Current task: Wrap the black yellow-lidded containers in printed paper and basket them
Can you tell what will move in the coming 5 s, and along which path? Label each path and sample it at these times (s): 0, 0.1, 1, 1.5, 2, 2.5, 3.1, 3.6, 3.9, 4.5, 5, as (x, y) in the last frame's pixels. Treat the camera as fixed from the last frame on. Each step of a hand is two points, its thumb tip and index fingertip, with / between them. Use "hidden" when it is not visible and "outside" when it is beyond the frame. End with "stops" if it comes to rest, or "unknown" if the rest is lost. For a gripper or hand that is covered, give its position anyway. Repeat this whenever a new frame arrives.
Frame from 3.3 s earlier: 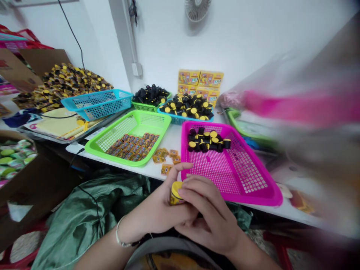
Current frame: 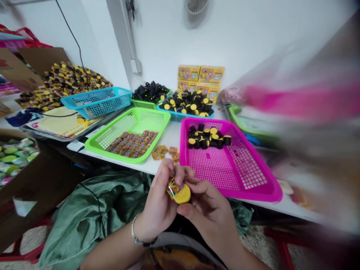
black container with yellow lid: (183, 195) (190, 197) (213, 214) (212, 214) (211, 213) (214, 211) (217, 205) (216, 205) (212, 206) (217, 216) (215, 214)
printed yellow wrapper sleeve: (174, 188) (177, 188) (185, 211) (185, 208) (189, 209) (190, 207) (179, 202) (186, 197) (187, 202) (192, 215) (192, 209)
left hand: (166, 162)/(174, 170) (162, 171)/(174, 165) (204, 237)/(204, 223) (205, 239)/(193, 214) (208, 244)/(185, 173) (211, 245)/(204, 211) (200, 220)/(190, 218) (208, 235)/(197, 208) (202, 226)/(197, 208) (214, 242)/(206, 223) (207, 235)/(202, 216)
right hand: (178, 209)/(185, 191) (182, 214)/(191, 191) (207, 227)/(214, 200) (206, 233)/(214, 204) (203, 226)/(211, 200) (200, 230)/(208, 197) (220, 225)/(217, 189) (216, 219)/(216, 192) (204, 219)/(213, 195) (207, 236)/(220, 210) (208, 230)/(218, 203)

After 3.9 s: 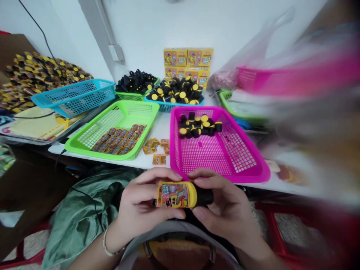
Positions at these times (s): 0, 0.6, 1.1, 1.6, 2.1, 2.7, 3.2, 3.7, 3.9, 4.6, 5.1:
black container with yellow lid: (199, 196) (203, 206) (202, 204) (202, 209) (200, 217) (194, 212) (194, 209) (194, 200) (196, 201) (197, 201) (194, 192)
printed yellow wrapper sleeve: (173, 195) (178, 208) (177, 202) (172, 206) (169, 204) (175, 189) (182, 184) (183, 177) (189, 184) (197, 212) (195, 201)
left hand: (189, 217)/(183, 200) (200, 233)/(191, 215) (192, 227)/(188, 208) (192, 233)/(164, 209) (189, 237)/(151, 187) (187, 221)/(162, 175) (190, 210)/(165, 170) (187, 197)/(172, 157) (197, 207)/(177, 163) (203, 221)/(176, 167) (200, 212)/(174, 168)
right hand: (192, 210)/(199, 185) (195, 226)/(205, 200) (197, 219)/(202, 193) (201, 216)/(195, 208) (190, 228)/(184, 196) (195, 217)/(196, 191) (199, 204)/(195, 191) (198, 197)/(195, 189) (201, 196)/(203, 180) (202, 205)/(203, 202) (199, 198)/(198, 197)

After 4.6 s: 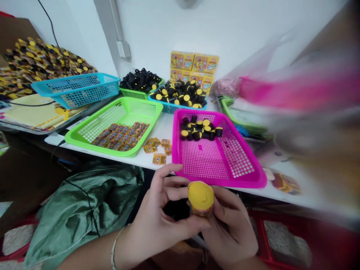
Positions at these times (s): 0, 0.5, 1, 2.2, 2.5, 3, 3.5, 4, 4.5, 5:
black container with yellow lid: (201, 201) (197, 193) (186, 179) (174, 175) (129, 116) hidden hidden hidden hidden hidden
printed yellow wrapper sleeve: (201, 211) (198, 201) (189, 188) (177, 181) (129, 117) hidden hidden hidden hidden hidden
black container with yellow lid: (184, 135) (184, 135) (184, 135) (184, 135) (184, 135) (184, 135) (193, 136) (221, 184) (210, 169) (196, 180)
printed yellow wrapper sleeve: (159, 159) (159, 159) (159, 159) (159, 159) (159, 159) (159, 159) (159, 159) (160, 160) (183, 185) (177, 186)
left hand: (204, 221)/(182, 166) (202, 212)/(179, 167) (185, 187)/(184, 177) (175, 173)/(177, 159) (141, 114)/(139, 113) (150, 114)/(149, 115) (152, 172)/(164, 168) (155, 161)/(162, 160) (179, 189)/(181, 162) (173, 196)/(159, 156)
right hand: (204, 205)/(209, 201) (200, 199)/(203, 197) (198, 187)/(191, 181) (191, 187)/(180, 179) (210, 178)/(203, 171) (191, 137)/(188, 136) (186, 143)/(189, 137) (221, 191)/(221, 169) (213, 172)/(211, 153) (196, 183)/(197, 165)

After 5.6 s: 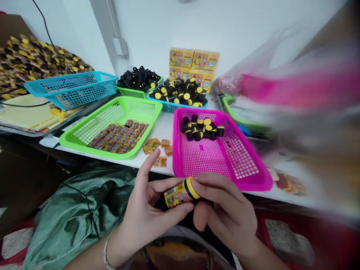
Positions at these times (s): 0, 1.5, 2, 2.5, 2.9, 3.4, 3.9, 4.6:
black container with yellow lid: (184, 192) (131, 115) hidden hidden hidden hidden hidden hidden
printed yellow wrapper sleeve: (177, 195) (130, 116) hidden hidden hidden hidden hidden hidden
black container with yellow lid: hidden hidden hidden (192, 137) (223, 153) (228, 166) (215, 169) (221, 170)
printed yellow wrapper sleeve: (161, 162) (161, 162) (161, 162) (162, 158) (160, 160) (171, 178) (186, 185) (191, 184)
left hand: (188, 201)/(156, 150) (139, 121)/(136, 118) (134, 118)/(133, 115) (158, 172)/(167, 167) (155, 166)/(167, 165) (168, 177)/(174, 177) (173, 178)/(158, 141) (181, 178)/(182, 149)
right hand: (193, 202)/(191, 185) (200, 188)/(200, 173) (201, 151)/(194, 146) (183, 135)/(184, 134) (222, 162)/(212, 140) (239, 169)/(237, 158) (231, 161)/(211, 147) (233, 156)/(215, 146)

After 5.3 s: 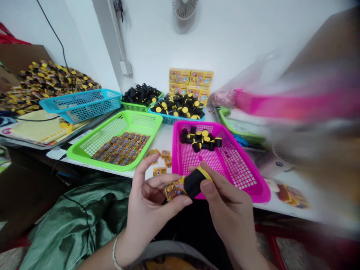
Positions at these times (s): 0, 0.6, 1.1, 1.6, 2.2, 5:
black container with yellow lid: (196, 182) (175, 198) (184, 187) (181, 192) (169, 191) hidden
printed yellow wrapper sleeve: (175, 190) (175, 199) (180, 193) (179, 198) (165, 198) hidden
left hand: (192, 197)/(160, 156) (186, 212)/(169, 174) (191, 203)/(170, 156) (196, 204)/(188, 166) (187, 200)/(176, 159) (167, 178)/(170, 171)
right hand: (197, 181)/(196, 164) (190, 202)/(192, 184) (183, 226)/(180, 183) (189, 212)/(186, 191) (172, 212)/(165, 193) unknown

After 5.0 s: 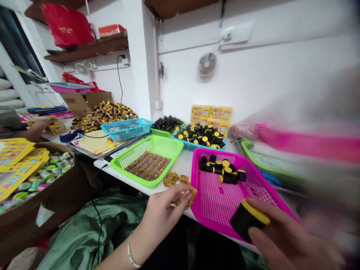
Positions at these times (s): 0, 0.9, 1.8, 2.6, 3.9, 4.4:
black container with yellow lid: hidden (204, 199) (195, 211) (183, 216) (166, 150) hidden
printed yellow wrapper sleeve: (188, 197) (192, 207) (193, 217) (180, 220) hidden hidden
left hand: (187, 196)/(190, 191) (198, 219)/(180, 172) (211, 223)/(187, 175) (199, 233)/(192, 173) (171, 150)/(170, 148) (179, 151)/(178, 148)

